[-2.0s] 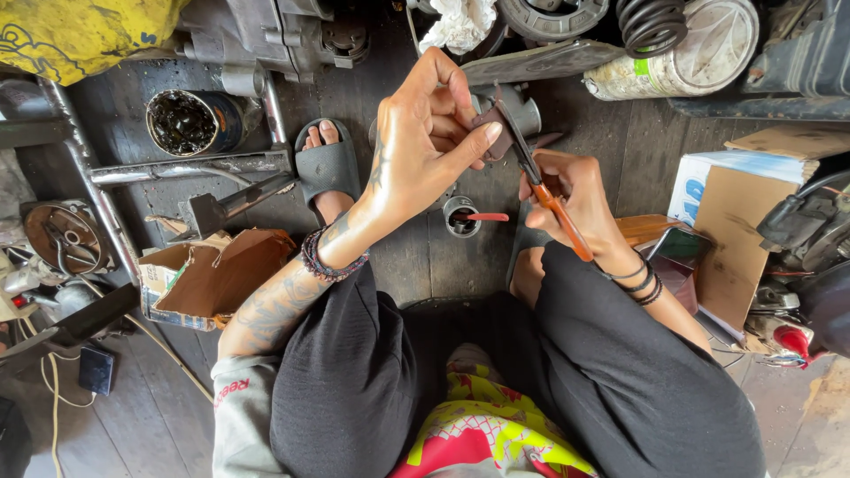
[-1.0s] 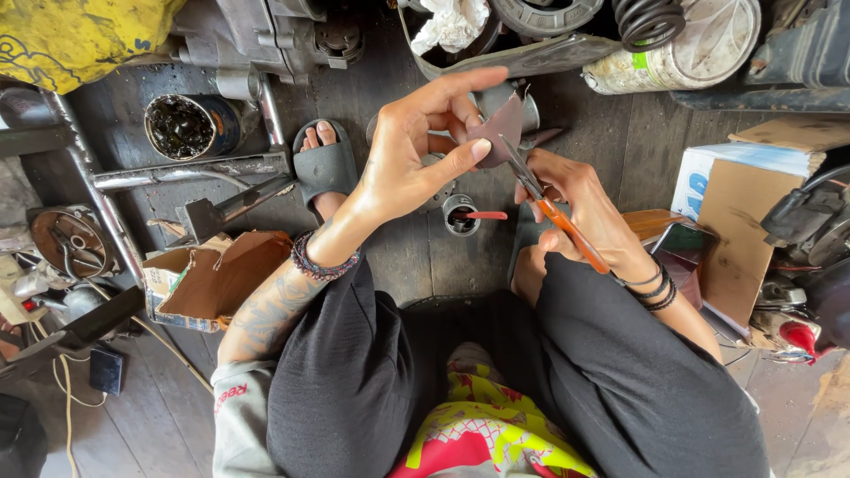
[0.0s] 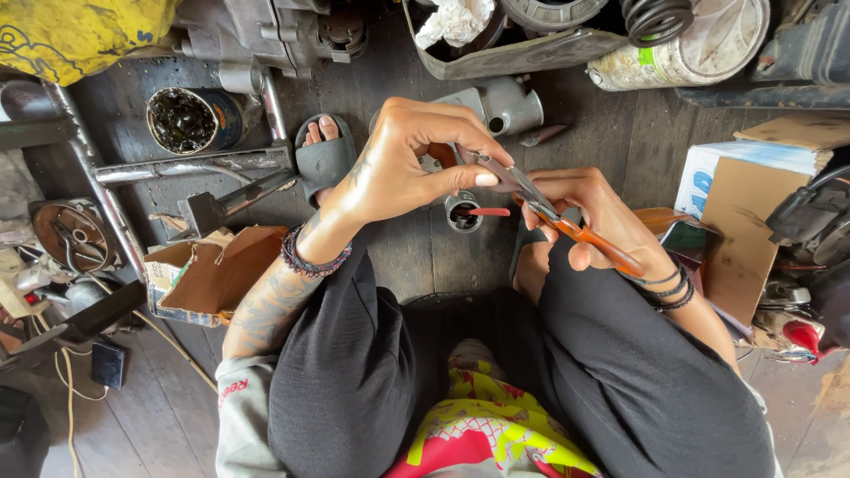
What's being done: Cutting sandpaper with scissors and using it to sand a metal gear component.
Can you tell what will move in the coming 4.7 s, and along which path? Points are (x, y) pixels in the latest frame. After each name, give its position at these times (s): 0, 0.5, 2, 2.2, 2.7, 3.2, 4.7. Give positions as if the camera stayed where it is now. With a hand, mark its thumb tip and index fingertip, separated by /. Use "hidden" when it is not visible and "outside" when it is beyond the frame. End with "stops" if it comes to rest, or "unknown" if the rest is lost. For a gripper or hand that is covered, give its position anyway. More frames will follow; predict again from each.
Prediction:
orange-handled scissors: (558, 223) (561, 224) (564, 238) (604, 230) (760, 195) (760, 254) (646, 301)
brown sandpaper piece: (478, 162) (485, 174) (498, 113) (518, 138) (597, 268) (607, 312) (479, 258)
left hand: (495, 184)/(502, 163) (494, 189)/(504, 168) (487, 124)/(479, 40) (505, 150)/(515, 58) (593, 272)/(640, 189) (575, 324)/(598, 296) (467, 285)/(448, 255)
right hand: (586, 266)/(546, 232) (559, 261)/(556, 236) (552, 286)/(551, 231) (592, 285)/(560, 217) (646, 270)/(676, 203) (649, 307)/(690, 260) (642, 360)/(602, 278)

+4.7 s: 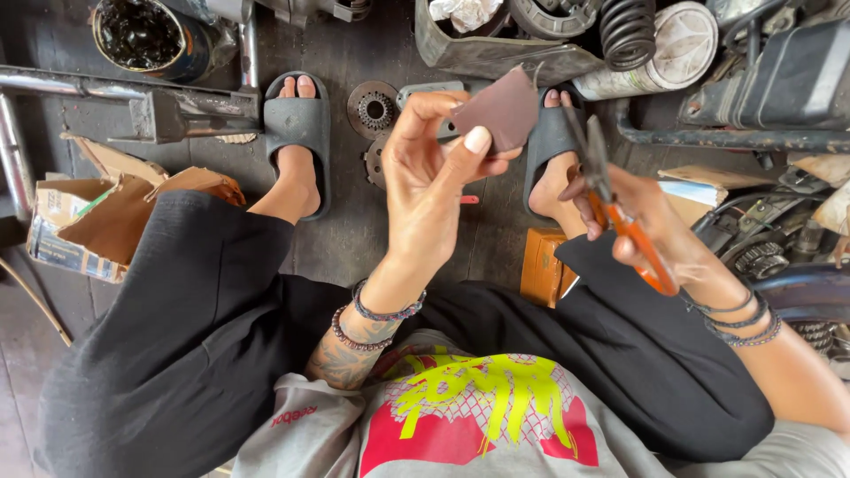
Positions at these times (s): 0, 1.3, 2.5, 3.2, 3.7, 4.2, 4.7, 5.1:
orange-handled scissors: (611, 208) (615, 253) (607, 250) (611, 245) (610, 248) (613, 247) (617, 239) (617, 241)
brown sandpaper piece: (497, 114) (578, 168) (570, 179) (557, 197) (561, 203) (568, 206) (569, 193) (565, 192)
left hand: (481, 141)/(465, 114) (558, 196)/(545, 172) (560, 203)/(549, 194) (560, 209)/(549, 203) (561, 217)/(553, 207) (569, 223)/(560, 214) (568, 207)/(556, 199) (564, 205)/(542, 205)
right hand: (611, 245)/(568, 206) (614, 300)/(598, 248) (599, 281)/(594, 254) (586, 275)/(595, 246) (587, 273)/(597, 248) (590, 272)/(596, 249) (607, 266)/(606, 255) (615, 280)/(606, 248)

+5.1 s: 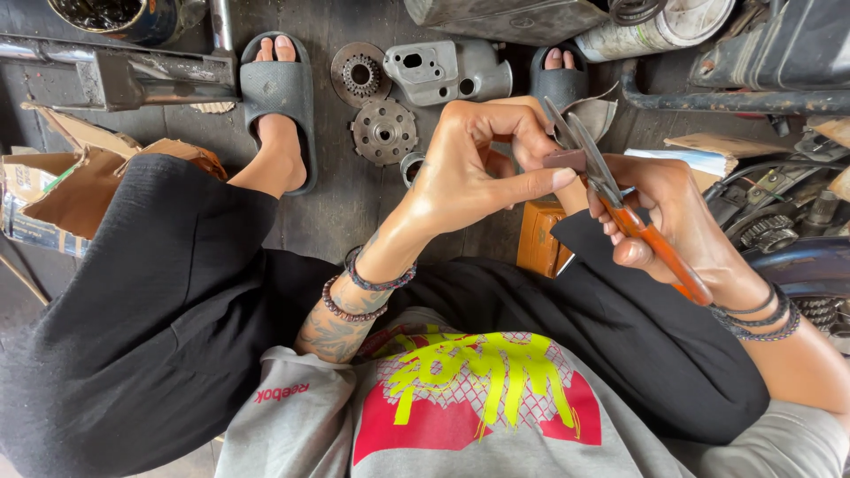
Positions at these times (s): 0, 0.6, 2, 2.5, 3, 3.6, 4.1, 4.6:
orange-handled scissors: (622, 215) (627, 181) (508, 136) hidden hidden hidden hidden hidden
brown sandpaper piece: (566, 161) (553, 159) (420, 93) (443, 103) (417, 104) (441, 138) (465, 147) (465, 147)
pointed sandpaper offcut: (595, 117) (541, 64) (499, 87) stops
left hand: (564, 176)/(539, 176) (553, 174)/(531, 174) (428, 90)/(430, 66) (450, 98)/(456, 82) (429, 95)/(432, 79) (446, 132)/(447, 123) (449, 96)/(448, 86) (414, 83)/(405, 27)
right hand: (617, 258)/(608, 223) (633, 233)/(626, 217) (503, 148)/(524, 150) unknown

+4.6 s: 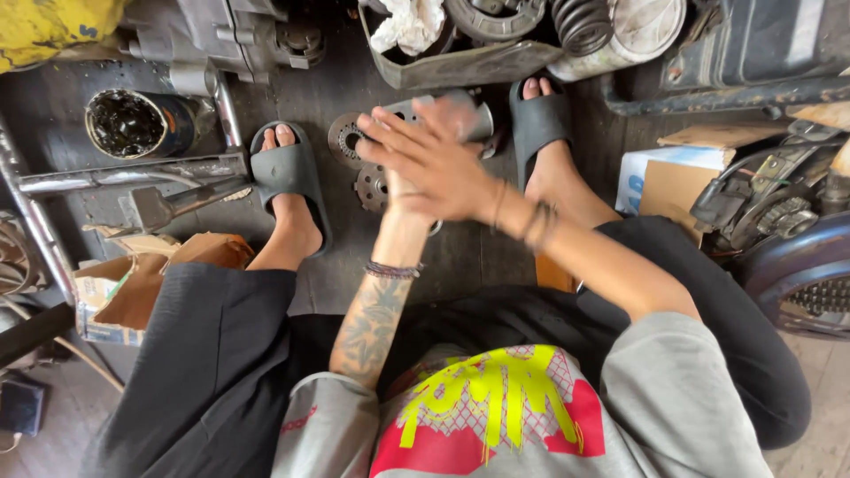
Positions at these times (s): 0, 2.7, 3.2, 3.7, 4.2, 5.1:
brown sandpaper piece: (470, 176) (470, 176) (470, 176) (470, 176) (470, 183) (494, 199)
silver piston: (430, 213) (430, 213) (430, 213) (430, 213) (444, 220) (450, 262)
red-handled small brush: (456, 206) (456, 206) (456, 206) (456, 206) (456, 206) (445, 236)
left hand: (398, 165)/(381, 117) outside (471, 134)/(516, 87) (409, 240)/(443, 185) (440, 238)/(456, 206) (469, 234)/(454, 246)

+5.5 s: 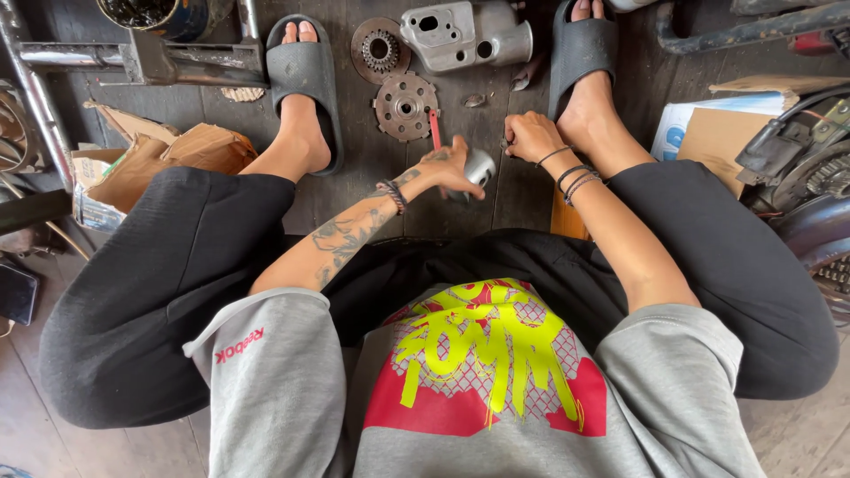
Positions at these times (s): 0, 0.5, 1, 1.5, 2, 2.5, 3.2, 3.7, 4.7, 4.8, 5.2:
brown sandpaper piece: (506, 143) (511, 103) (496, 64) (514, 61) (509, 53) outside outside (464, 76) outside outside outside
metal disc with gear hub: (380, 49) (380, 49) (380, 49) (380, 49) (386, 48) (340, 47) (452, 64) (488, 137) (476, 49) (475, 33) (500, 29)
silver piston: (473, 170) (474, 157) (477, 137) stops
red-handled small brush: (436, 130) (408, 182) stops
left hand: (484, 196)/(459, 149) (466, 123)/(464, 127) (497, 75)/(493, 65) (469, 94)/(468, 92) (377, 48)/(387, 28) (341, 57)/(335, 33) (382, 31)/(434, 63) (446, 78)/(476, 87) (401, 4)/outside outside outside
right hand: (509, 150)/(512, 139) (512, 107)/(516, 94) (502, 57)/(499, 56) (520, 69)/(523, 56) (502, 68)/(501, 47) outside (500, 24)/outside (451, 115)/(410, 83) outside outside (572, 55)/(556, 20)

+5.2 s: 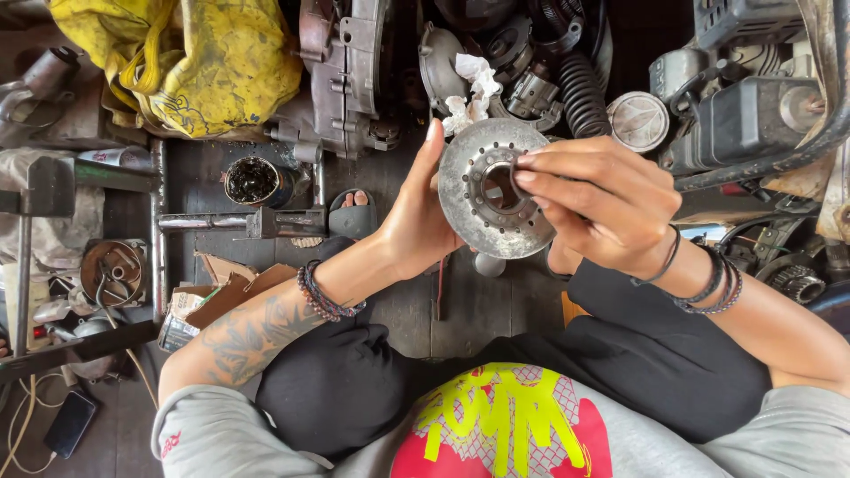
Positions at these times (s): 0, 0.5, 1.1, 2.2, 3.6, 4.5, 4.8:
brown sandpaper piece: (522, 167) (533, 148) (545, 127) (524, 261) (532, 256) (541, 289) (523, 309)
metal disc with gear hub: (501, 187) (520, 164) (508, 184) (482, 241) (473, 254) (491, 260) (491, 261)
left hand: (434, 127)/(512, 154) (443, 130)/(533, 170) (435, 116)/(536, 133) (424, 223)/(471, 172) (410, 246)/(461, 191) (426, 240)/(487, 186) (428, 238)/(488, 186)
right hand: (535, 191)/(524, 177) (548, 161)/(561, 151) (543, 143)/(558, 149) (557, 276)/(529, 257) (554, 286)/(526, 278) (568, 289)/(536, 286) (564, 307)/(530, 297)

